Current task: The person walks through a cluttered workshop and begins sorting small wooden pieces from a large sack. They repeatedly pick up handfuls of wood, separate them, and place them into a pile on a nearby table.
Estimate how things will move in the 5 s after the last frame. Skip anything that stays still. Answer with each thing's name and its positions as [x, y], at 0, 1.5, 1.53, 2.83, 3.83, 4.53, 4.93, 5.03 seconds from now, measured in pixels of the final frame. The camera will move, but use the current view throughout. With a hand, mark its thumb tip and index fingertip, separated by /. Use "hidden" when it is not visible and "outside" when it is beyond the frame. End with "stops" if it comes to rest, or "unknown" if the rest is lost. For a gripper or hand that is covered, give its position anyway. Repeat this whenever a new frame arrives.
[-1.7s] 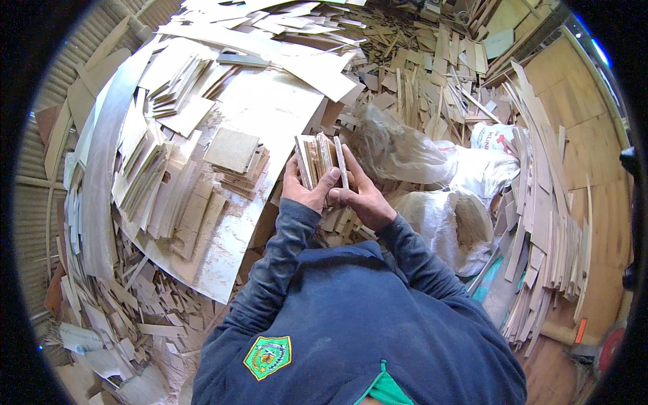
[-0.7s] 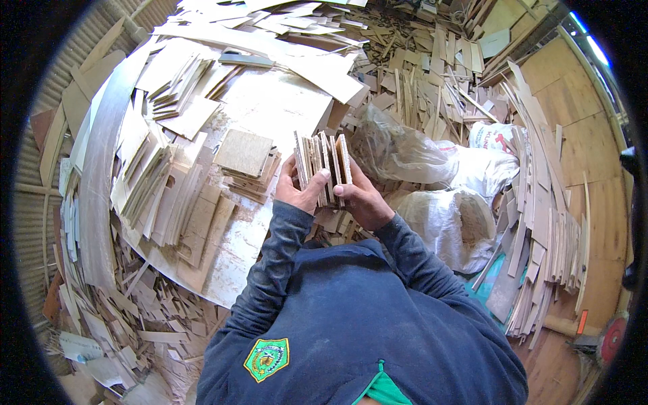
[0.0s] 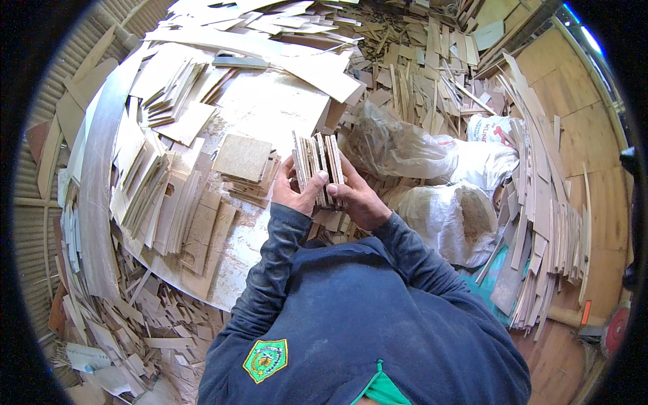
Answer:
stack of plywood squares with printed face: [318, 166] [321, 175] [321, 175] [309, 170] [335, 163] [298, 111] [276, 117] [285, 114]
left hand: [322, 173]/[301, 155] [330, 187]/[302, 160] [330, 187]/[302, 161] [318, 182]/[294, 157] [329, 174]/[317, 147] [332, 197]/[307, 169] [333, 225]/[329, 204] [345, 221]/[341, 200]
right hand: [330, 187]/[334, 149] [333, 203]/[335, 155] [332, 203]/[336, 154] [322, 207]/[327, 151] [358, 160]/[335, 149] [306, 109]/[307, 106] [277, 111]/[291, 99] [317, 114]/[322, 107]

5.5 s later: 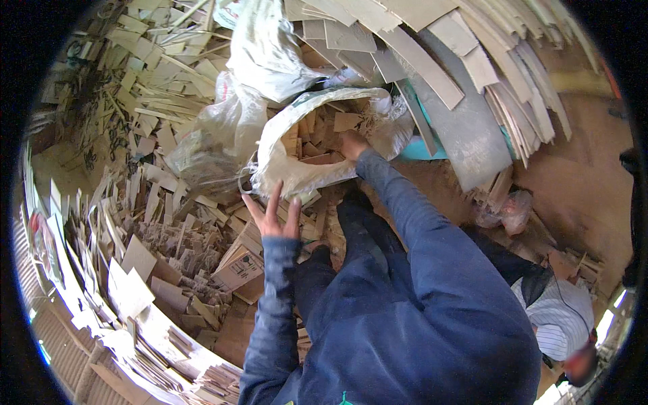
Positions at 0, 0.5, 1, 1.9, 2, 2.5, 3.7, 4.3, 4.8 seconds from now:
stack of plain plywood squares: hidden hidden hidden hidden hidden hidden [370, 169] [393, 83] [203, 159]
white woven sack: [326, 140] [311, 134] [305, 144] [310, 163] [318, 160] stops
single plywood square: hidden hidden hidden hidden hidden hidden hidden [351, 165] [240, 341]
left hand: [296, 204]/[276, 185] [284, 164]/[267, 132] [285, 166]/[268, 135] [276, 174]/[252, 151] [285, 165]/[259, 149] [278, 167]/[251, 153] [307, 227]/[270, 217] [350, 189]/[307, 164] [248, 349]/[239, 350]
right hand: [338, 143]/[338, 140] [291, 127]/[310, 107] [290, 140]/[299, 119] [278, 148]/[279, 136] [280, 161]/[280, 148] [270, 161]/[279, 148] [382, 161]/[365, 152] [417, 103]/[397, 96] [247, 148]/[231, 158]

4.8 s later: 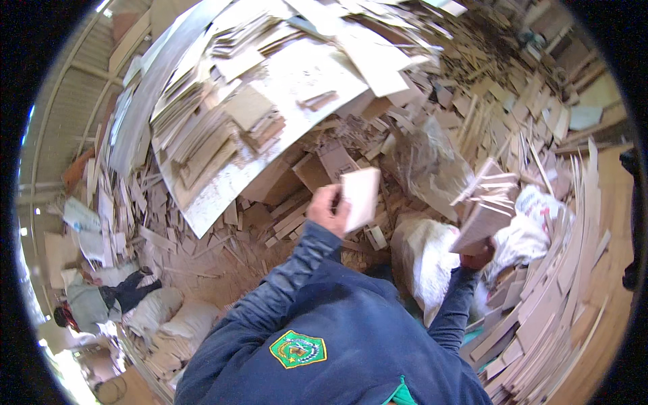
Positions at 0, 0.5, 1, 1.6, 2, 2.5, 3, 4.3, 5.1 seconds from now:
stack of plain plywood squares: [486, 208] [216, 168] [216, 171] [220, 171] [212, 172] [218, 168] stops
single plywood square: [359, 198] [200, 199] hidden hidden hidden hidden hidden hidden hidden
left hand: [346, 203]/[341, 189] [192, 202]/[191, 204] [199, 178]/[210, 186] [213, 173]/[203, 183] [212, 168]/[186, 168] [228, 166]/[188, 170] [228, 168]/[188, 170] [236, 171]/[198, 163] [233, 177]/[195, 168]
right hand: [486, 241]/[481, 227] [218, 183]/[238, 136] [211, 162]/[224, 148] [214, 161]/[226, 146] [225, 176]/[211, 155] [227, 167]/[232, 155] [224, 156]/[227, 145] [224, 161]/[227, 155] [221, 158]/[218, 147]

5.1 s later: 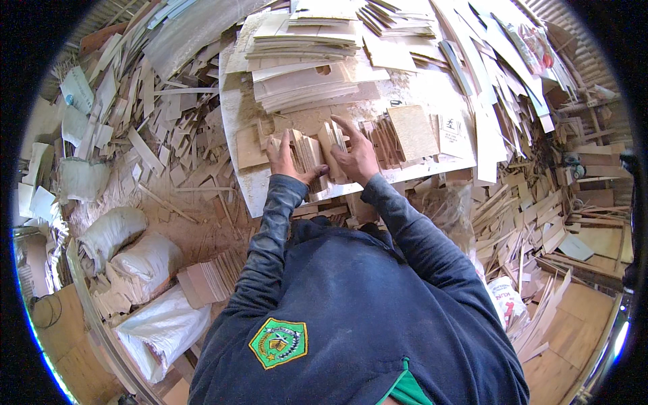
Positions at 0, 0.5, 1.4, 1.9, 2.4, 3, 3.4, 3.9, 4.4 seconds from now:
stack of plain plywood squares: [316, 157] [310, 161] [308, 160] [309, 159] [307, 162] [305, 161] [308, 157] [310, 161] [328, 150]
left hand: [327, 170]/[284, 129] [313, 171]/[284, 128] [308, 175]/[284, 130] [311, 177]/[285, 128] [306, 176]/[282, 129] [307, 176]/[273, 132] [306, 183]/[276, 141] [307, 164]/[299, 150] [322, 162]/[306, 149]
right hand: [332, 146]/[332, 129] [321, 153]/[325, 139] [318, 160]/[314, 140] [306, 167]/[314, 147] [305, 164]/[316, 141] [296, 170]/[316, 138] [302, 169]/[321, 137] [327, 161]/[327, 143] [335, 158]/[351, 134]

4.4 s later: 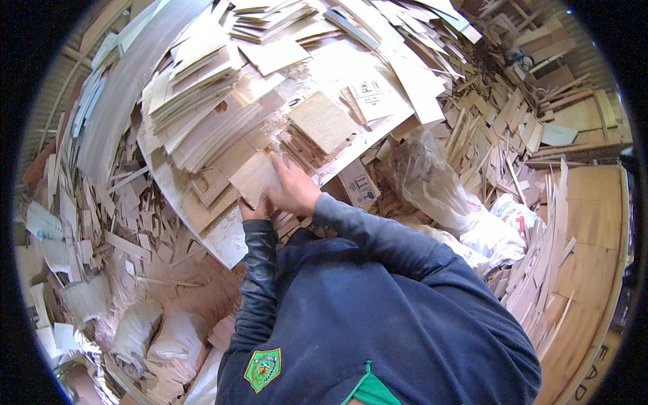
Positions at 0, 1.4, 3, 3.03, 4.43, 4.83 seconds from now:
stack of plywood squares with printed face: [369, 101] [385, 107] [387, 190] [387, 191] [374, 192] [373, 200]
left hand: [265, 189]/[248, 183] [367, 164]/[364, 162] [333, 186]/[360, 168] [332, 186]/[359, 168] [315, 192]/[351, 168] [312, 197]/[353, 171]
right hand: [267, 184]/[271, 154] [379, 127]/[391, 106] [421, 193]/[401, 167] [420, 194]/[402, 167] [401, 215]/[401, 193] [396, 224]/[396, 197]

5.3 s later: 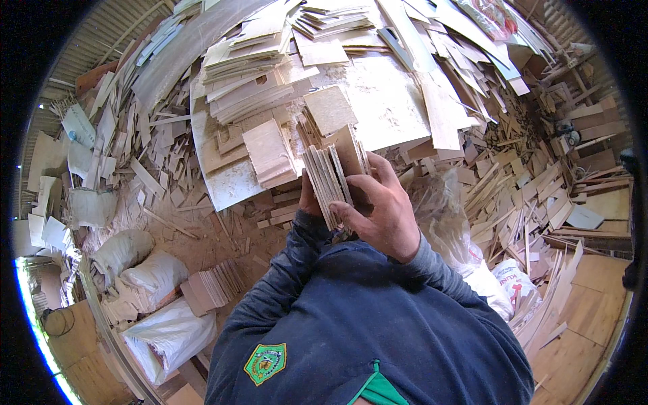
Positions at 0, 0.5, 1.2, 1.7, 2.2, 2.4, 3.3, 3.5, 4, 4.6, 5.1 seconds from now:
stack of plywood squares with printed face: [335, 176] [338, 175] [331, 168] [283, 134] [263, 145] [262, 143] [262, 143] [262, 143] [262, 143] hidden hidden
thin bunch of plywood squares: hidden hidden hidden [292, 193] [234, 197] [241, 192] [388, 319] [385, 351] [424, 353] hidden hidden
left hand: [293, 172]/[336, 158] [295, 171]/[338, 157] [289, 168]/[329, 153] [279, 185]/[280, 166] [228, 207]/[239, 182] [233, 201]/[242, 178] [345, 273]/[357, 250] [347, 284]/[363, 266] [406, 314]/[419, 305] [420, 312]/[447, 305] [426, 309]/[450, 304]
right hand: [340, 207]/[352, 179] [344, 205]/[355, 179] [328, 210]/[354, 171] [318, 138]/[307, 127] [282, 141]/[294, 132] [278, 145]/[289, 135] [388, 323]/[396, 325] [383, 354]/[391, 358] [413, 359]/[427, 358] [421, 305]/[426, 302] [386, 268]/[399, 269]

